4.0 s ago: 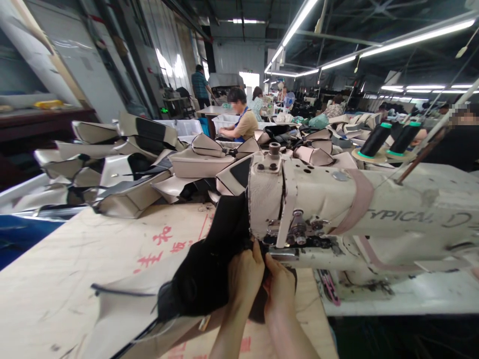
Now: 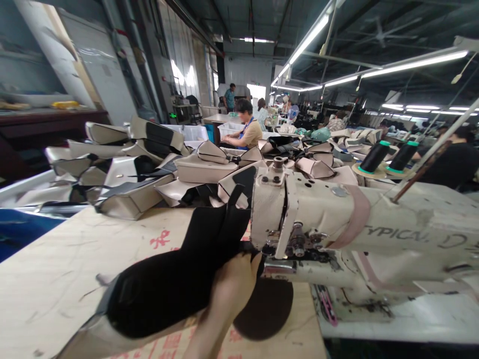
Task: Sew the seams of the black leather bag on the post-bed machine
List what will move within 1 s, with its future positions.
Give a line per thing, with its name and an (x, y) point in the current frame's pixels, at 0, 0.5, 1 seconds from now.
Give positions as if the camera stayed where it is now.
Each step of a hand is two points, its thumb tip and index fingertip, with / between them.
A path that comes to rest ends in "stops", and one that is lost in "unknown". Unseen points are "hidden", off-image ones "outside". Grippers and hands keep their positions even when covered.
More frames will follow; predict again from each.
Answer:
black and beige leather bag: (176, 284) (179, 280) (103, 319)
left hand: (259, 260)/(253, 265) (247, 272)/(251, 263) (182, 312)/(193, 290)

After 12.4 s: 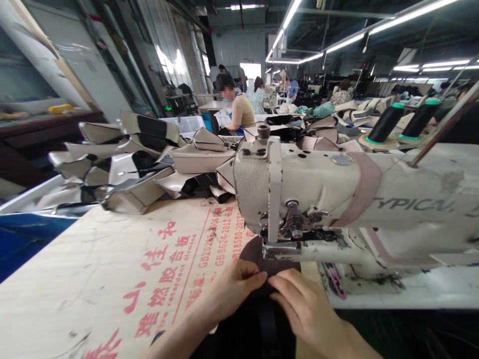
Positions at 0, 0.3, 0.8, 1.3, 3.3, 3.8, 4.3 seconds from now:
black and beige leather bag: (251, 327) (250, 335) (250, 346) (255, 331) (217, 287) (220, 267) (189, 272)
left hand: (269, 274)/(251, 290) (273, 272)/(256, 289) (251, 299)/(267, 283) (259, 299)/(275, 284) unknown
right hand: (279, 297)/(267, 284) (282, 296)/(267, 280) (277, 290)/(267, 289) (281, 283)/(269, 277) (262, 256)/(256, 270) (266, 246)/(255, 258) (266, 250)/(255, 255)

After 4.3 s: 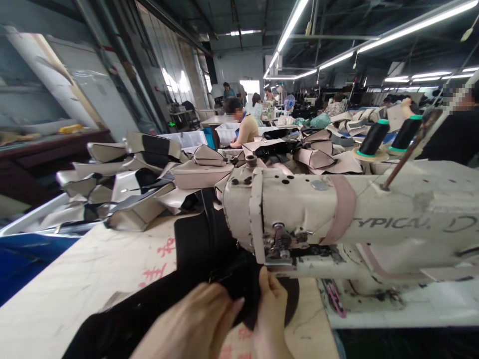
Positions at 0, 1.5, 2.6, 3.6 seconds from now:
black and beige leather bag: (187, 294) (192, 282) (192, 275) (188, 284)
left hand: (245, 305)/(243, 293) (250, 259)/(251, 274) (250, 253)/(250, 269) (249, 256)/(249, 274)
right hand: (263, 269)/(252, 274) (263, 269)/(256, 285) (427, 301)/(428, 276) (257, 284)/(263, 304)

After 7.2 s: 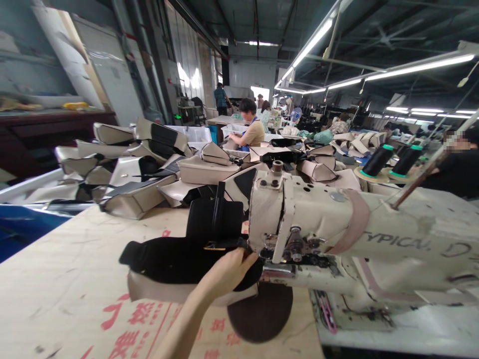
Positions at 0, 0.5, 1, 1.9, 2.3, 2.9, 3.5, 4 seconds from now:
black and beige leather bag: (195, 259) (174, 255) (118, 350) (183, 261) (185, 306) outside (247, 355) outside
left hand: (251, 261)/(250, 264) (190, 281)/(206, 258) (176, 330)/(177, 312) (205, 270)/(226, 253) unknown

